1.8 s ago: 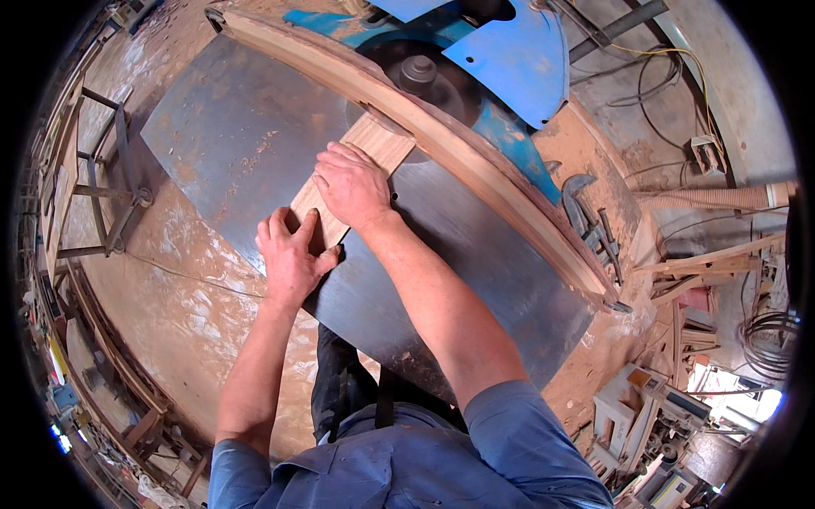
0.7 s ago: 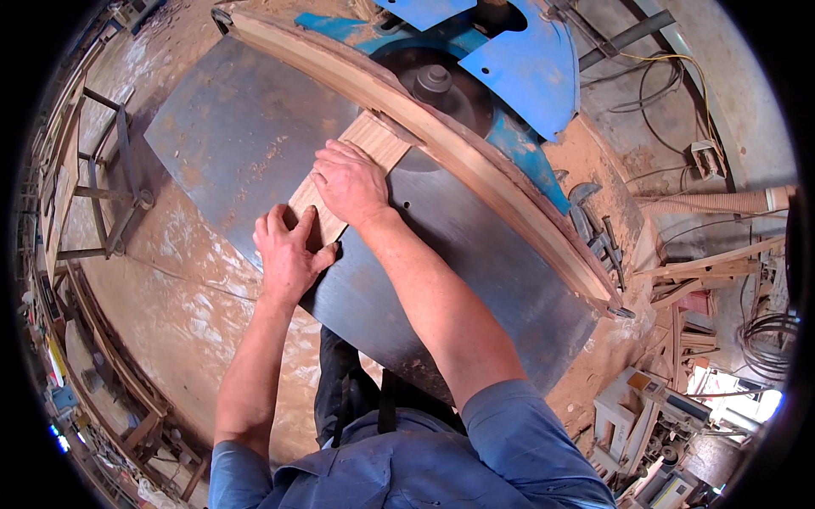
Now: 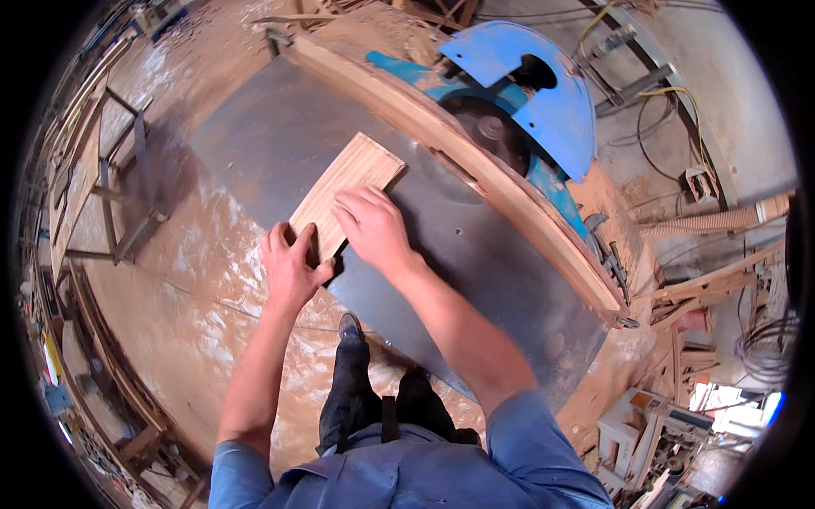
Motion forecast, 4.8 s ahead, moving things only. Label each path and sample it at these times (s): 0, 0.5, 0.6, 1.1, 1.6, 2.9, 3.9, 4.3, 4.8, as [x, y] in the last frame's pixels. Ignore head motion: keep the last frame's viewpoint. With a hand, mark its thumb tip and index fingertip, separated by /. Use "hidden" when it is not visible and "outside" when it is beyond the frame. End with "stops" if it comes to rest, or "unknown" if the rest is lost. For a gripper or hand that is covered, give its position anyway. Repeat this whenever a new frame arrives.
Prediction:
short wooden board: [345, 199] [271, 376] [270, 407] [253, 472] outside [163, 486] [59, 333] [62, 299] [59, 252]
left hand: [327, 263]/[311, 226] [302, 424]/[263, 411] [311, 446]/[270, 436] [308, 493]/[274, 490] outside [178, 486]/[182, 483] [59, 337]/[63, 337] [60, 308]/[65, 312] [58, 260]/[60, 260]
right hand: [340, 210]/[341, 203] [302, 337]/[294, 312] [292, 367]/[282, 348] [238, 441]/[233, 432] [191, 502]/[192, 500] [134, 471]/[133, 466] [93, 335]/[94, 332] [47, 266]/[51, 262] [64, 255]/[67, 254]

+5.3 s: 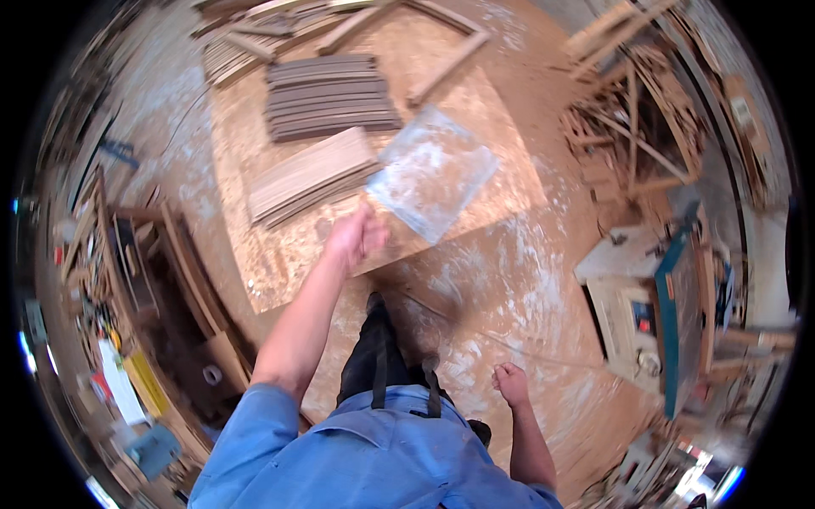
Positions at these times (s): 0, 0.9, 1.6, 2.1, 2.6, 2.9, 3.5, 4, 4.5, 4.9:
short wooden board: outside outside outside outside outside [623, 503] [685, 406] [690, 358] [695, 349] [695, 344]
left hand: [369, 208]/[376, 219] outside outside outside outside/[599, 508] [609, 500]/[627, 494] [662, 421]/[675, 406] [673, 369]/[679, 358] [678, 364]/[683, 351] [677, 361]/[683, 349]
right hand: [494, 366]/[494, 372] [501, 499]/[497, 495] outside outside outside [614, 500]/[612, 498] [671, 414]/[668, 409] [683, 391]/[680, 387] [687, 348]/[687, 343] [686, 340]/[685, 337]

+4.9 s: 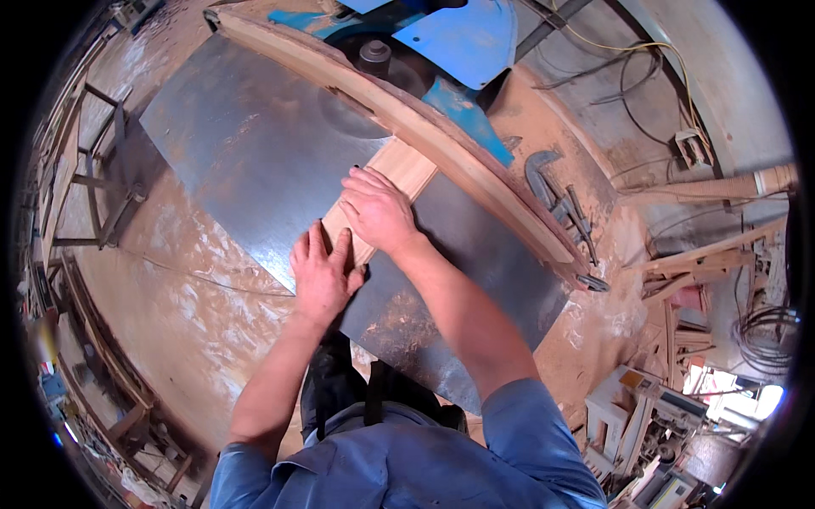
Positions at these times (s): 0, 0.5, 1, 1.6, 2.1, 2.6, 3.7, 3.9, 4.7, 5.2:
short wooden board: [377, 202] [349, 179] [339, 170] [330, 164] [322, 158] [316, 155] [304, 148] [302, 146] [244, 251] [238, 345]
left hand: [358, 269]/[345, 229] [329, 250]/[317, 209] [317, 242]/[306, 201] [308, 236]/[298, 196] [302, 231]/[291, 190] [294, 225]/[285, 185] [285, 215]/[276, 178] [282, 212]/[273, 175] [285, 326]/[245, 295] [238, 350]/[204, 346]
right hand: [345, 202]/[347, 195] [318, 177]/[319, 177] [306, 170]/[307, 165] [297, 162]/[298, 162] [289, 160]/[292, 154] [280, 157]/[286, 149] [271, 149]/[278, 145] [267, 148]/[275, 144] [257, 291]/[264, 273] [303, 345]/[299, 317]

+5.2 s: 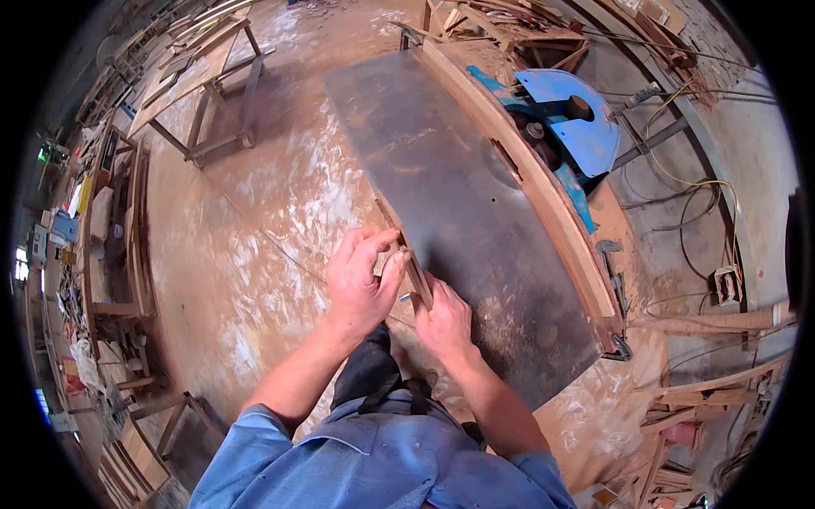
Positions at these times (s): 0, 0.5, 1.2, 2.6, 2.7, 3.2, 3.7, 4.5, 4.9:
short wooden board: [404, 252] [383, 276] [412, 311] [419, 341] [422, 343] [445, 327] [477, 239] [481, 223] [474, 210]
left hand: [402, 255]/[390, 233] [374, 264]/[367, 263] [376, 311]/[377, 304] [368, 286]/[368, 283] [374, 300]/[377, 296] [376, 329]/[417, 293] [450, 282]/[447, 242] [452, 267]/[448, 232] [443, 254]/[440, 220]
right hand: [414, 297]/[424, 274] [404, 318]/[410, 300] [417, 311]/[423, 312] [425, 349]/[428, 343] [421, 345]/[422, 343] [444, 319]/[443, 310] [466, 241]/[473, 231] [473, 208]/[474, 205] [466, 195]/[467, 193]

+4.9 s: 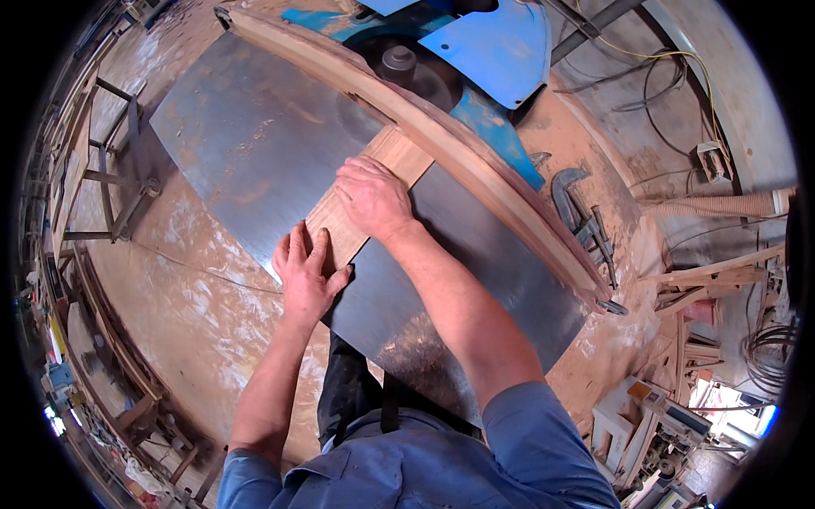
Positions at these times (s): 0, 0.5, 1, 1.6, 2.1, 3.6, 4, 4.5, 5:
short wooden board: [360, 200] [352, 195] [344, 187] [333, 177] [326, 170] [195, 281] [182, 351] [122, 335] [94, 317]
left hand: [345, 272]/[322, 233] [334, 263]/[311, 225] [324, 256]/[302, 219] [314, 247]/[293, 210] [305, 239]/[285, 203] [227, 346]/[188, 330] [213, 396]/[195, 385] [153, 384]/[154, 379] [106, 334]/[110, 333]
right hand: [340, 188]/[341, 183] [329, 180]/[330, 178] [320, 173]/[322, 170] [307, 164]/[312, 164] [298, 159]/[305, 158] [198, 254]/[207, 242] [161, 330]/[163, 323] [99, 277]/[101, 287] [105, 316]/[109, 317]

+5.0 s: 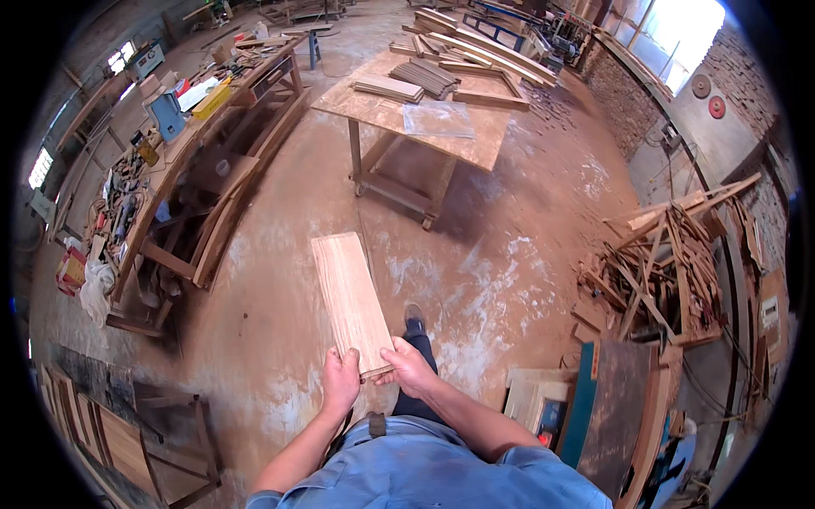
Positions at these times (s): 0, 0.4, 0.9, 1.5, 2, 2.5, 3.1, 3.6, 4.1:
short wooden board: [353, 303] [400, 141] [403, 89] hidden hidden hidden hidden hidden hidden
left hand: [355, 352]/[353, 349] [318, 322]/[308, 317] [328, 402]/[318, 410] [328, 438]/[324, 445] outside outside outside outside outside
right hand: [384, 347]/[377, 344] [421, 162]/[416, 163] [432, 95]/[432, 97] [350, 235]/[352, 240] [250, 365]/[256, 365] [232, 506]/[238, 504] outside outside outside

